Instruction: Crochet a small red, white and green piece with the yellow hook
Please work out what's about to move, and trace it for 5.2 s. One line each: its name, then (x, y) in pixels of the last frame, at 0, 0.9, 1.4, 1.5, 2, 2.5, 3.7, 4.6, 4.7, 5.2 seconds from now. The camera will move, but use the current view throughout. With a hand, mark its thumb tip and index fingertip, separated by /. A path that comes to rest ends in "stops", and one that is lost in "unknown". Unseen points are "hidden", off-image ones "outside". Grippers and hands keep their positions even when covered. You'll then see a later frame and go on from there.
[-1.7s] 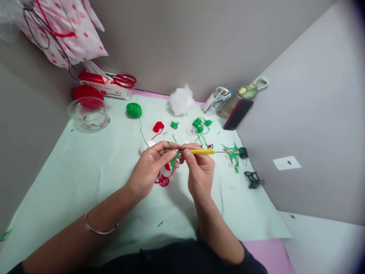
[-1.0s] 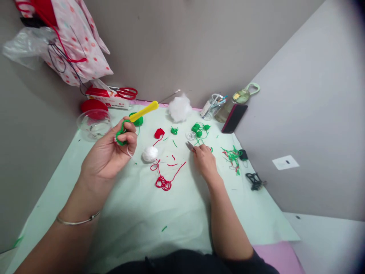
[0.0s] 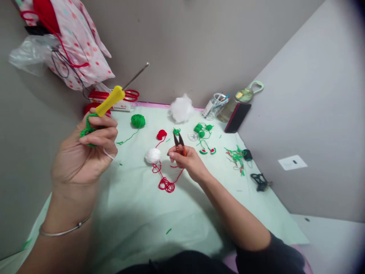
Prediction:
yellow crochet hook: (111, 100) (128, 113) (131, 113) (117, 106) (194, 170) (187, 167) (194, 184) (185, 169) (184, 170) (187, 183)
small red, white and green crochet piece: (90, 129) (104, 133) (103, 135) (91, 132) (170, 176) (171, 174) (160, 173) stops
orange thread snips: (180, 145) (146, 140) (182, 152) (194, 154) (206, 161) stops
left hand: (90, 118)/(87, 114) (109, 123)/(101, 119) (109, 123)/(100, 118) (95, 118)/(84, 114) (178, 165)/(175, 166) (172, 177)/(172, 169) (164, 170)/(165, 165) (159, 168)/(162, 167) stops
right hand: (165, 154)/(166, 156) (144, 139)/(149, 144) (167, 158)/(169, 162) (181, 157)/(182, 161) (191, 170)/(183, 159) (180, 166)/(177, 162) (178, 181)/(169, 179) (178, 167)/(173, 169) (176, 169)/(171, 169) (172, 177)/(165, 174)

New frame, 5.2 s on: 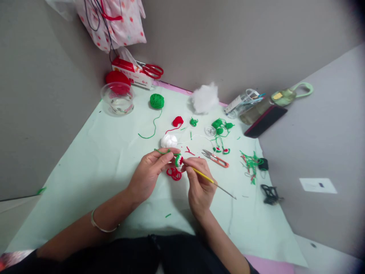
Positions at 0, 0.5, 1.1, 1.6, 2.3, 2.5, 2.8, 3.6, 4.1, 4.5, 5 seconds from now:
yellow crochet hook: (204, 177) (208, 172) (204, 166) (215, 163) (225, 162) (223, 164) (226, 175) (227, 173) (223, 162) (224, 166) (225, 175)
small red, white and green crochet piece: (179, 161) (181, 161) (182, 165) (216, 176) (207, 165) (203, 166) (198, 164) (187, 162) (185, 168) (189, 163) (190, 166)
left hand: (176, 152)/(178, 153) (176, 156)/(177, 150) (183, 165)/(184, 154) (170, 183)/(172, 187) (165, 126)/(180, 142) (141, 116)/(167, 145) (196, 167)/(189, 176) (190, 165)/(180, 171) (188, 171)/(179, 174) (192, 164)/(180, 169) (193, 165)/(187, 169)
right hand: (188, 166)/(182, 161) (193, 167)/(189, 162) (194, 164)/(189, 162) (215, 166)/(212, 170) (218, 159)/(208, 160) (216, 160)/(205, 160) (210, 166)/(204, 163) (211, 167)/(203, 164) (218, 157)/(210, 163) (215, 162)/(208, 159) (210, 166)/(203, 162)

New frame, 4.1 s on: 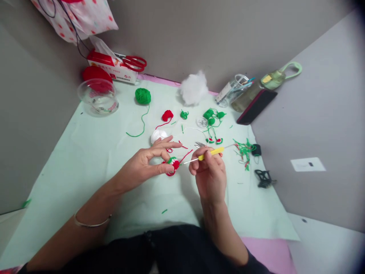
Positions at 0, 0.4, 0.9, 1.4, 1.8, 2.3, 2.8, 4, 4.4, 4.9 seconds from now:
yellow crochet hook: (211, 154) (212, 158) (212, 167) (212, 166) (200, 163) (202, 164) (206, 154) (205, 164) (203, 162) (208, 160)
small red, white and green crochet piece: (173, 164) (177, 159) (178, 161) (186, 169) (180, 160) (181, 168) (185, 170) (189, 166) (186, 164) (188, 159)
left hand: (176, 167)/(167, 171) (179, 159)/(168, 165) (181, 160)/(175, 165) (189, 172)/(178, 178) (181, 161)/(178, 162) (182, 166)/(176, 165) (186, 169)/(185, 165) (178, 161)/(175, 164) (168, 150)/(165, 153) (159, 147)/(155, 144)
right hand: (205, 149)/(198, 156) (202, 155)/(195, 153) (197, 159)/(189, 156) (197, 155)/(189, 152) (181, 159)/(184, 155) (180, 160)/(184, 159) (190, 152)/(193, 149) (189, 158)/(191, 158) (186, 157)/(191, 158) (192, 152)/(195, 152)

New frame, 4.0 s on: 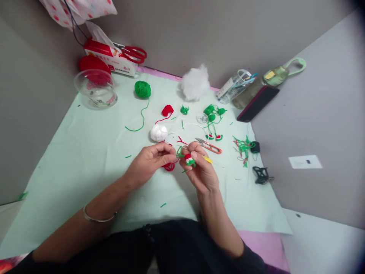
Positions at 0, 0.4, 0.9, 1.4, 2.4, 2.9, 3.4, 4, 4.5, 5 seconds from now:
yellow crochet hook: (205, 158) (204, 156) (209, 155) (196, 161) (197, 163) (194, 162) (204, 167) (201, 169) (196, 174) (199, 172)
small red, white and green crochet piece: (189, 160) (186, 159) (189, 153) (175, 154) (174, 156) (175, 154) (181, 160) (177, 160) (174, 155) (172, 156)
left hand: (179, 155)/(175, 158) (169, 143)/(166, 147) (159, 140)/(156, 137) (173, 150)/(172, 151) (171, 153)/(169, 151) (177, 154)/(171, 152) (166, 142)/(158, 159) (171, 154)/(165, 161) (178, 157)/(168, 152) (176, 159)/(168, 149)
right hand: (189, 152)/(191, 153) (187, 151)/(191, 153) (192, 147)/(196, 147) (175, 157)/(180, 151) (178, 155)/(178, 153) (177, 156)/(180, 150) (182, 160)/(189, 159) (180, 161)/(184, 160) (179, 162)/(176, 157) (181, 159)/(179, 154)

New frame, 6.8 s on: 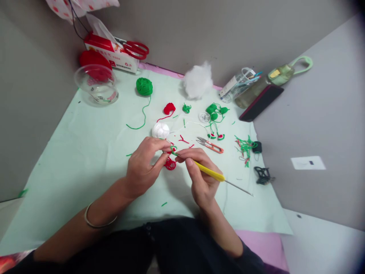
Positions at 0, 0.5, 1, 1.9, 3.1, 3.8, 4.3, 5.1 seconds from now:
yellow crochet hook: (208, 171) (207, 158) (207, 158) (197, 172) (183, 187) (204, 177) stops
left hand: (169, 151)/(173, 148) (170, 152)/(170, 146) (168, 151)/(174, 143) (171, 149)/(170, 139) (174, 152)/(170, 139) (175, 152)/(167, 143) (175, 154)/(176, 152) (175, 150)/(173, 152)
right hand: (188, 160)/(180, 159) (187, 153)/(180, 153) (189, 152)/(183, 151) (179, 157)/(171, 155) (172, 163)/(166, 156) (183, 159)/(174, 157) (183, 161)/(177, 157) (182, 162)/(178, 158)

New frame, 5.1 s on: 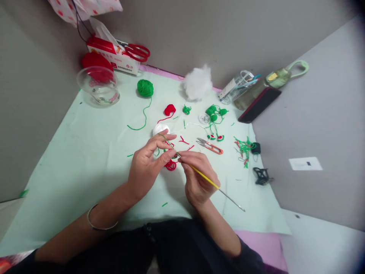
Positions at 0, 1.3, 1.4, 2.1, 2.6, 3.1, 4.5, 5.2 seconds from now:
yellow crochet hook: (205, 177) (190, 190) (192, 187) (209, 170) (213, 167) (211, 171) (212, 155) (216, 159)
small red, white and green crochet piece: (173, 154) (180, 158) (178, 158) (165, 149) (170, 150) (168, 150) (173, 155) (177, 157)
left hand: (176, 150)/(174, 153) (180, 157)/(181, 138) (181, 157)/(186, 141) (164, 148)/(177, 134) (174, 149)/(174, 133) (173, 149)/(173, 133) (178, 154)/(180, 140) (181, 157)/(183, 147)
right hand: (183, 162)/(179, 159) (177, 168)/(171, 161) unknown

